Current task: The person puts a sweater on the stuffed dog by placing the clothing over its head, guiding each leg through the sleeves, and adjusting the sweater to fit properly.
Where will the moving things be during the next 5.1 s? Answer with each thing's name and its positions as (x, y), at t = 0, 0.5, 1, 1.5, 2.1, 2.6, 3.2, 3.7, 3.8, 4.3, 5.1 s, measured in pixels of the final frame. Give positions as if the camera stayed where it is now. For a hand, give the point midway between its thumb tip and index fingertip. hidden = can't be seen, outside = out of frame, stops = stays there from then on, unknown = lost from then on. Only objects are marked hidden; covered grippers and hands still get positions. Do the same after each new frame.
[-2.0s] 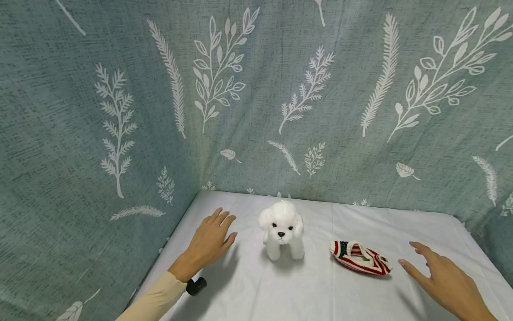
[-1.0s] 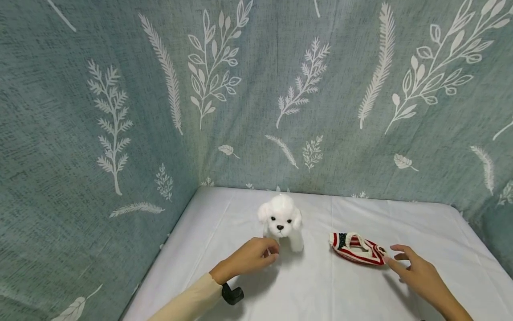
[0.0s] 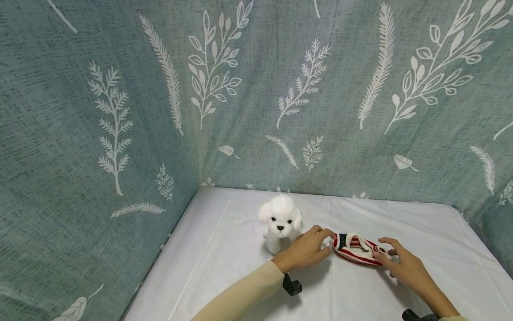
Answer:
red and white striped sweater: (358, 249) (362, 251) (361, 251) (360, 250) (361, 251) (361, 249) (362, 232) (354, 220) (350, 217) (325, 209) (293, 202)
left hand: (326, 242) (338, 243) (340, 247) (340, 246) (343, 245) (342, 242) (343, 226) (333, 214) (329, 213) (305, 206) (275, 200)
right hand: (367, 244) (364, 246) (361, 250) (359, 250) (359, 248) (361, 248) (361, 232) (355, 217) (351, 216) (327, 210) (298, 203)

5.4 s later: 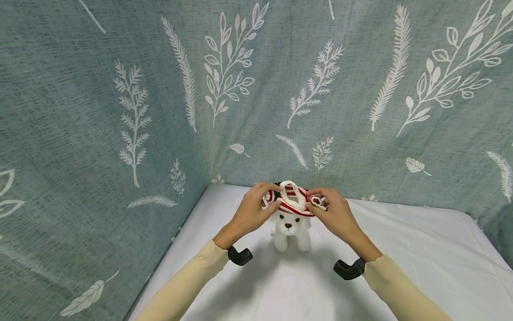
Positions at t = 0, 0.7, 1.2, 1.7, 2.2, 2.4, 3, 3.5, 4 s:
red and white striped sweater: (293, 199) (291, 200) (285, 196) (284, 201) (286, 203) (290, 205) (294, 214) (295, 217) (294, 219)
left hand: (275, 196) (277, 203) (279, 199) (267, 203) (278, 206) (281, 207) (278, 207) (283, 200) (282, 205)
right hand: (298, 199) (292, 197) (283, 199) (286, 204) (285, 197) (291, 198) (296, 203) (298, 202) (293, 201)

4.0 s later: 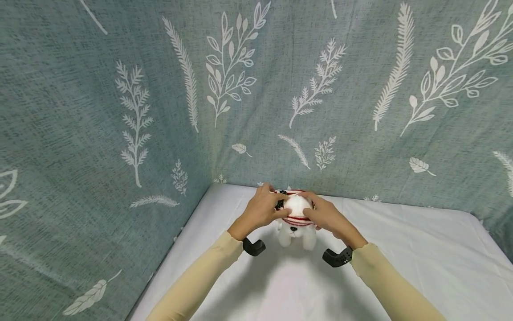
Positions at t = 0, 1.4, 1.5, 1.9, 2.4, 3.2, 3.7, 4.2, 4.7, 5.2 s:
white stuffed dog: (297, 223) (299, 216) (299, 216) (301, 214) (302, 214) stops
red and white striped sweater: (296, 219) (299, 223) (299, 223) (301, 221) (302, 226) (303, 225) (304, 223) (305, 225) (304, 232) (305, 229)
right hand: (295, 201) (300, 204) (300, 203) (302, 201) (302, 206) (303, 205) (302, 211) (306, 208) stops

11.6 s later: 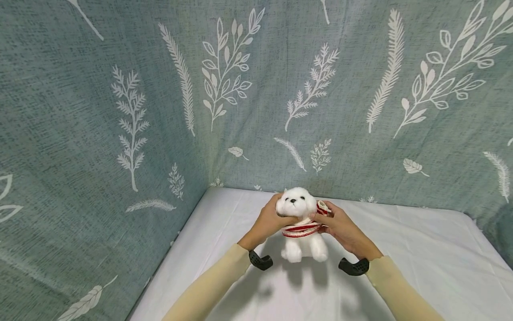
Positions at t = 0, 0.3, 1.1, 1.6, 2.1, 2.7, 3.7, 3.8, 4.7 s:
white stuffed dog: (301, 225) (304, 231) (308, 241) (305, 246) stops
red and white striped sweater: (303, 229) (303, 231) (309, 223) (308, 223) (307, 221) (310, 218) (312, 224) stops
left hand: (288, 206) (290, 215) (293, 216) (294, 229) (296, 232) (304, 233) (303, 227) stops
right hand: (304, 209) (308, 213) (312, 220) (315, 222) (308, 225) (312, 219) (309, 227) (309, 230) (317, 221)

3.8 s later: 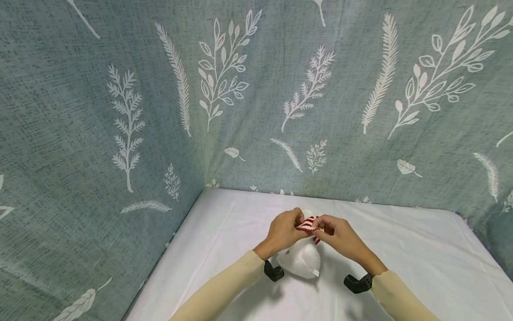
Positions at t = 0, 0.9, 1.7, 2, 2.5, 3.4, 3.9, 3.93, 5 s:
right hand: (306, 230) (313, 221) (314, 223) (310, 223) (315, 238) (312, 237) (315, 231) (314, 231) (313, 235)

